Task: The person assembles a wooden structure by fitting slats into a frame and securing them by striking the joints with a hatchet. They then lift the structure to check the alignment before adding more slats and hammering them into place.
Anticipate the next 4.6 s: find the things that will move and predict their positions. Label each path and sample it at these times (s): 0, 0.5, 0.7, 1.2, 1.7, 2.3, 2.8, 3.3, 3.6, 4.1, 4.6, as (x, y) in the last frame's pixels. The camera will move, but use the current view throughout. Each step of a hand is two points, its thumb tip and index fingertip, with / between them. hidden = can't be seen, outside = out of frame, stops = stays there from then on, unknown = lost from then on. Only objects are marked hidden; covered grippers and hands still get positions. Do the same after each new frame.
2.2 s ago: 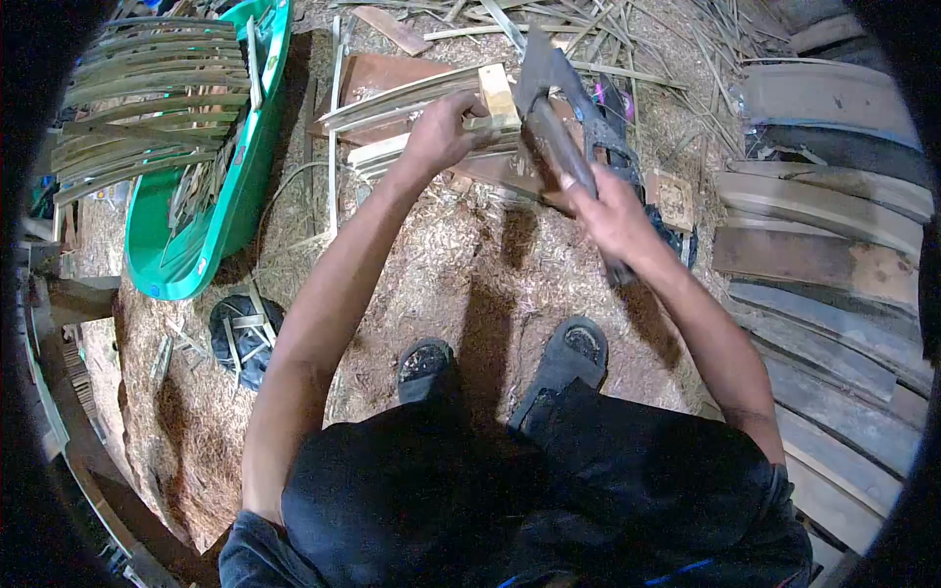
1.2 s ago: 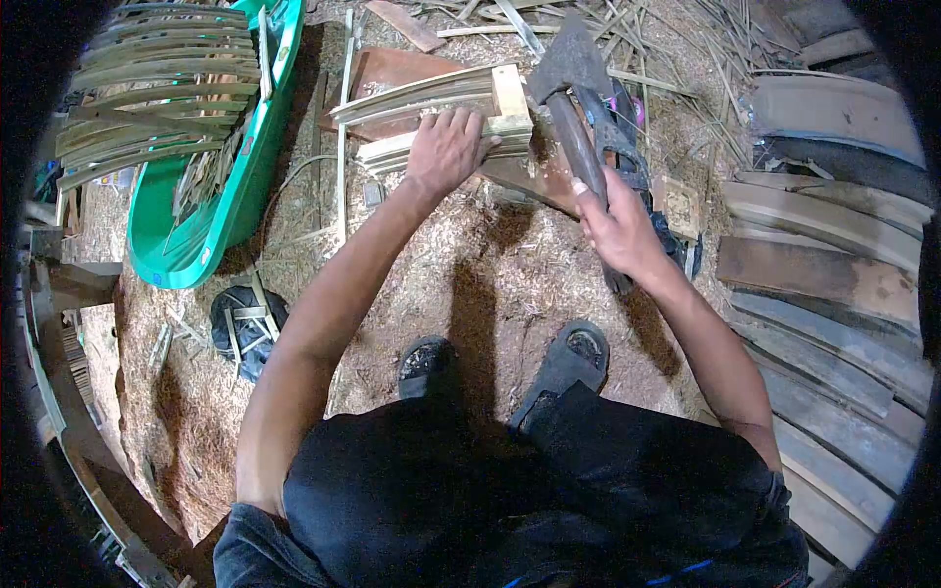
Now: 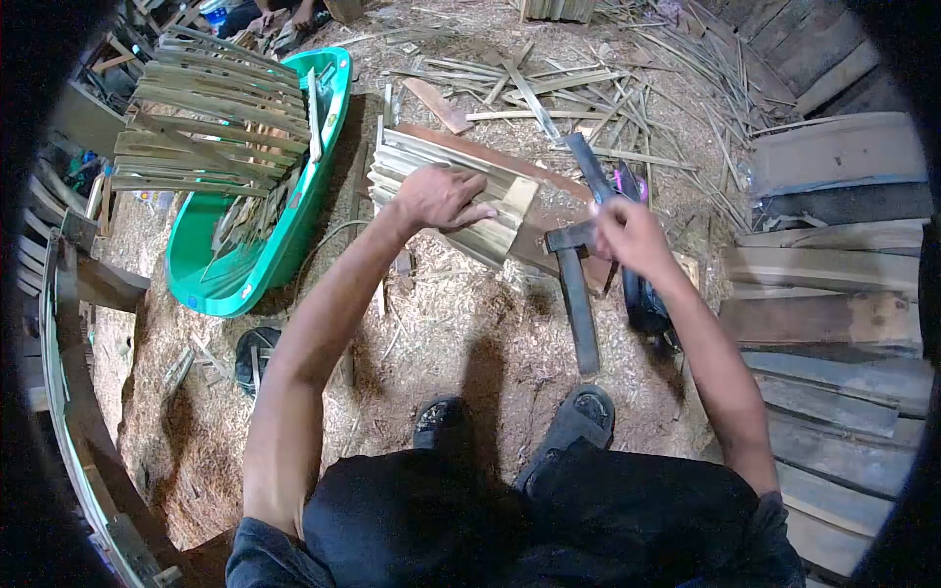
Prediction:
slatted wooden frame: (453, 194) (465, 211) (486, 118) outside outside outside outside outside outside outside outside
left hand: (493, 211)/(472, 190) (504, 263)/(492, 225) (467, 99)/(447, 46) outside outside outside outside outside outside outside outside
right hand: (591, 210)/(593, 225) (524, 239)/(517, 231) (544, 179)/(527, 170) outside unknown

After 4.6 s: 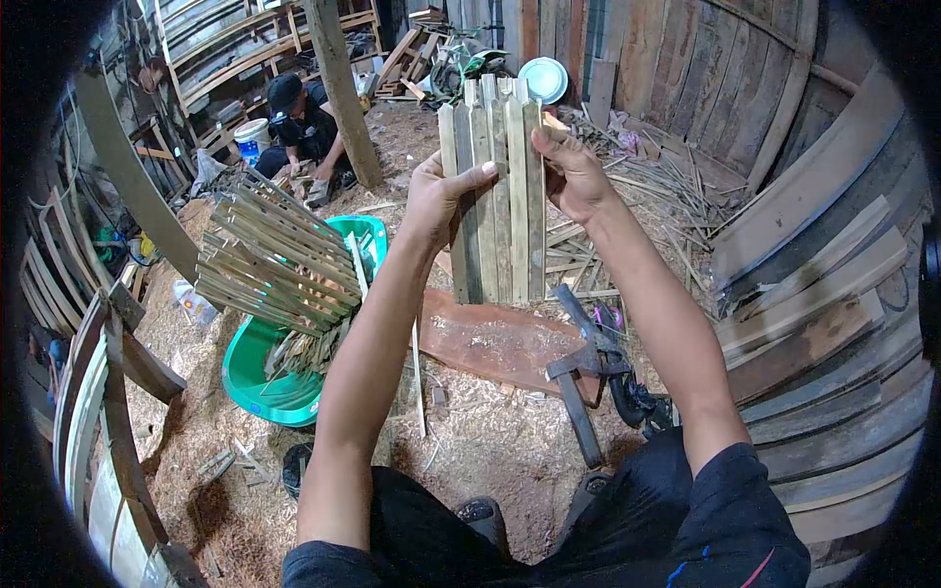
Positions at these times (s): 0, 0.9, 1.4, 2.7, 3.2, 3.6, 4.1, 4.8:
slatted wooden frame: (494, 196) (491, 202) (495, 195) (498, 204) (501, 211) stops
left hand: (492, 166)/(484, 151) (490, 170)/(486, 159) (483, 164)/(483, 154) (484, 172)/(483, 167) (492, 177)/(490, 171) (491, 182)/(487, 179) (490, 178)/(487, 172) (489, 175)/(485, 171)
right hand: (535, 132)/(522, 129) (515, 148)/(508, 140) (516, 148)/(514, 138) (514, 150)/(510, 141) (516, 158)/(513, 149) (517, 160)/(512, 152) (513, 161)/(509, 153) (508, 163)/(505, 153)

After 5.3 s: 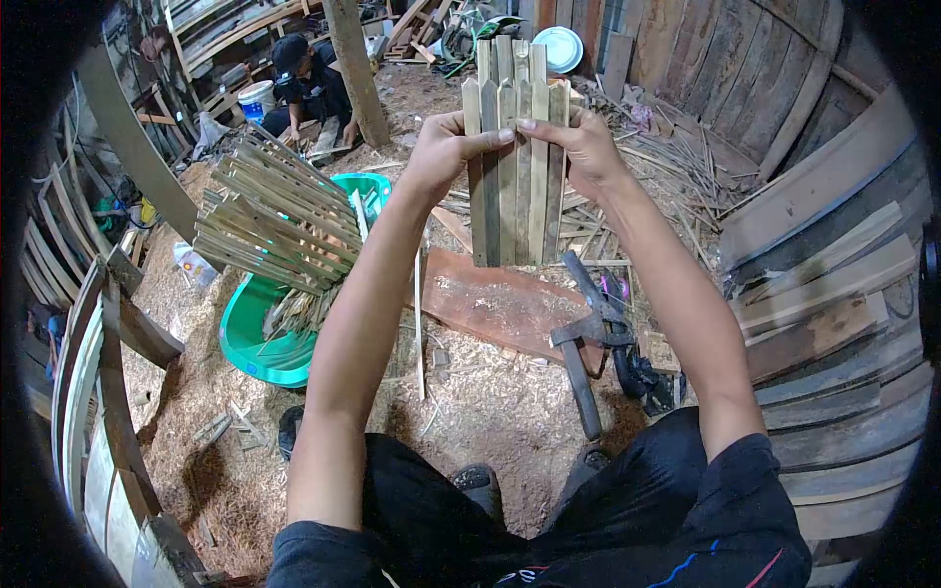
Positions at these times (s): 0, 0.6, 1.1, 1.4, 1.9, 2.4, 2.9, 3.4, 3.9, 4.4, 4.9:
slatted wooden frame: (516, 159) (523, 169) (521, 174) (524, 176) (522, 185) (513, 185) (509, 180) (478, 187) (455, 174) (465, 167) (537, 72)
left hand: (506, 135)/(507, 131) (498, 120)/(498, 137) (498, 139)/(490, 156) (503, 134)/(500, 151) (510, 140)/(509, 139) (504, 143)/(504, 142) (501, 142)/(501, 140) (479, 143)/(474, 148) (476, 138)/(467, 146) (510, 114)/(499, 116) (497, 85)/(490, 80)
right hand: (527, 127)/(522, 113) (536, 115)/(530, 107) (531, 128)/(525, 121) (534, 127)/(528, 118) (534, 120)/(527, 119) (532, 122)/(523, 124) (528, 119)/(521, 120) (535, 141)/(520, 160) (456, 234)/(509, 176) (492, 203)/(533, 178) (577, 116)/(570, 97)

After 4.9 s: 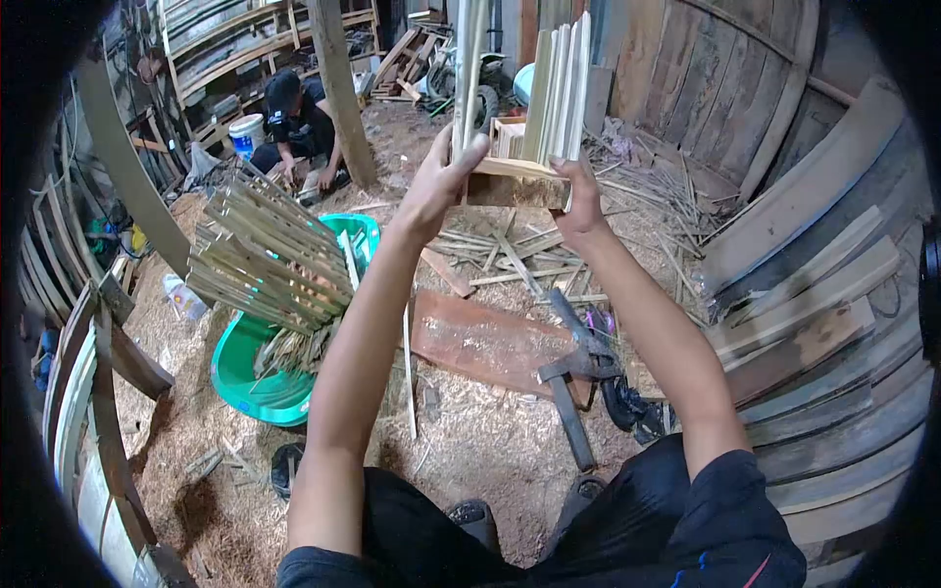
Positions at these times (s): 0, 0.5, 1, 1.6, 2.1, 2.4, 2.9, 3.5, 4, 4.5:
slatted wooden frame: (519, 121) (449, 121) (477, 180) (505, 200) (494, 176) (502, 174) (501, 172) (518, 178) (523, 186) (554, 157)
left hand: (481, 137)/(474, 129) (395, 167)/(432, 151) (430, 174)/(466, 185) (452, 189)/(483, 206) (435, 173)/(462, 183) (435, 171)/(462, 183) (441, 168)/(457, 176) (490, 205)/(462, 143) (521, 218)/(491, 157) (475, 175)/(503, 184)
right hand: (557, 162)/(550, 142) (525, 137)/(505, 144) (511, 153)/(510, 162) (494, 204)/(490, 207) (516, 170)/(533, 176) (531, 171)/(534, 186) (537, 175)/(541, 188) (549, 188)/(556, 191) (552, 195)/(553, 196) (573, 178)/(564, 177)

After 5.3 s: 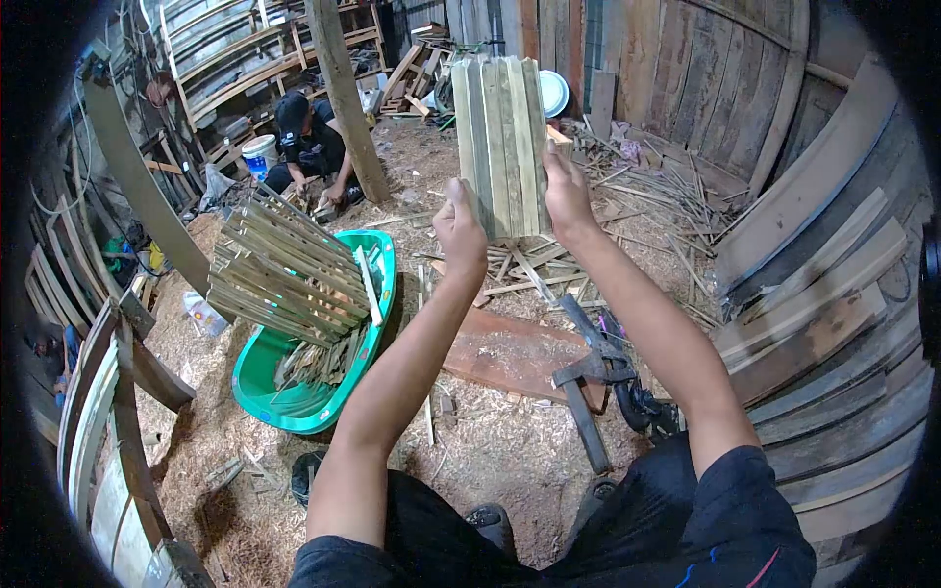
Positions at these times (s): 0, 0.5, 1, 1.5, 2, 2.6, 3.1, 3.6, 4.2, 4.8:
slatted wooden frame: (501, 150) (500, 119) (491, 116) (499, 156) (508, 265) (499, 324) stops
single wooden slat: (529, 272) (529, 272) (529, 272) (529, 272) (529, 272) (529, 272) (529, 272) (519, 231) (543, 238) (507, 307)
left hand: (453, 183)/(479, 187) (443, 164)/(469, 190) (428, 159)/(453, 195) (428, 186)/(472, 178) (448, 271)/(457, 272) (481, 336)/(477, 328) (501, 308)/(494, 293) (515, 300)/(512, 290) (494, 293)/(497, 287) (472, 337)/(470, 330)
right hand: (551, 142)/(530, 144) (558, 120)/(537, 121) (550, 114)/(526, 114) (492, 172)/(486, 160) (510, 304)/(510, 290) (503, 353)/(496, 336) (557, 309)/(552, 304) (552, 301)/(552, 299) (559, 291)/(555, 286) (510, 373)/(506, 367)

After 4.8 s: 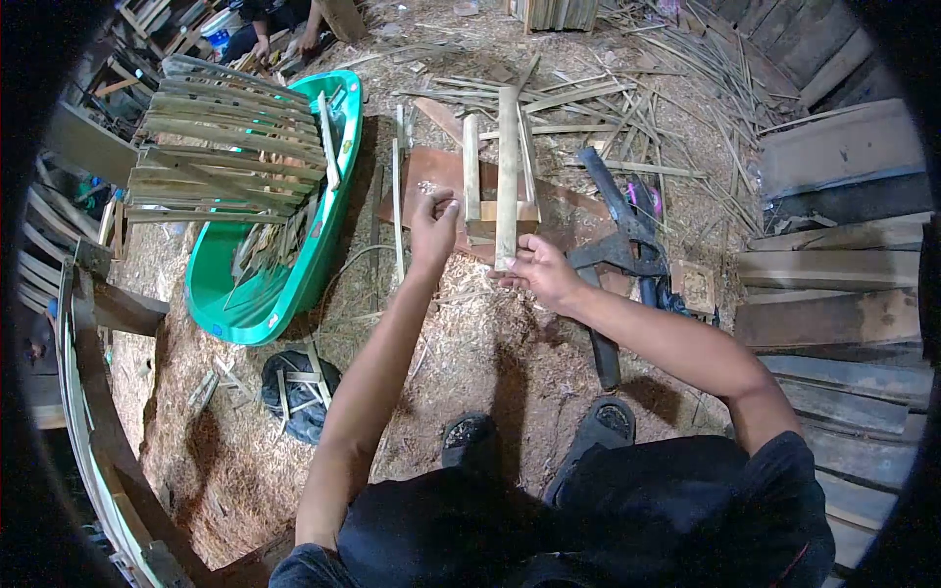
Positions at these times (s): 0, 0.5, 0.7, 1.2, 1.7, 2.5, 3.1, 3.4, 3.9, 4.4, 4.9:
single wooden slat: (507, 178) (487, 190) (487, 188) (484, 192) (484, 191) (485, 189) (494, 162) (510, 149) (549, 205) (567, 227) (536, 274)
left hand: (457, 202)/(455, 191) (474, 219)/(468, 204) (475, 219)/(468, 204) (476, 220)/(468, 205) (478, 222)/(469, 207) (476, 220)/(468, 205) (466, 206)/(467, 198) (509, 189)/(509, 182) (529, 239)/(528, 232) (528, 228)/(530, 218) (529, 216)/(532, 200)
right hand: (508, 258)/(503, 247) (493, 256)/(488, 251) (493, 256)/(488, 251) (490, 259)/(484, 251) (489, 258)/(484, 249) (490, 247)/(484, 240) (496, 247)/(493, 233) (519, 253)/(514, 231) (566, 200)/(560, 196) (556, 189)/(554, 183) (550, 240)/(546, 224)

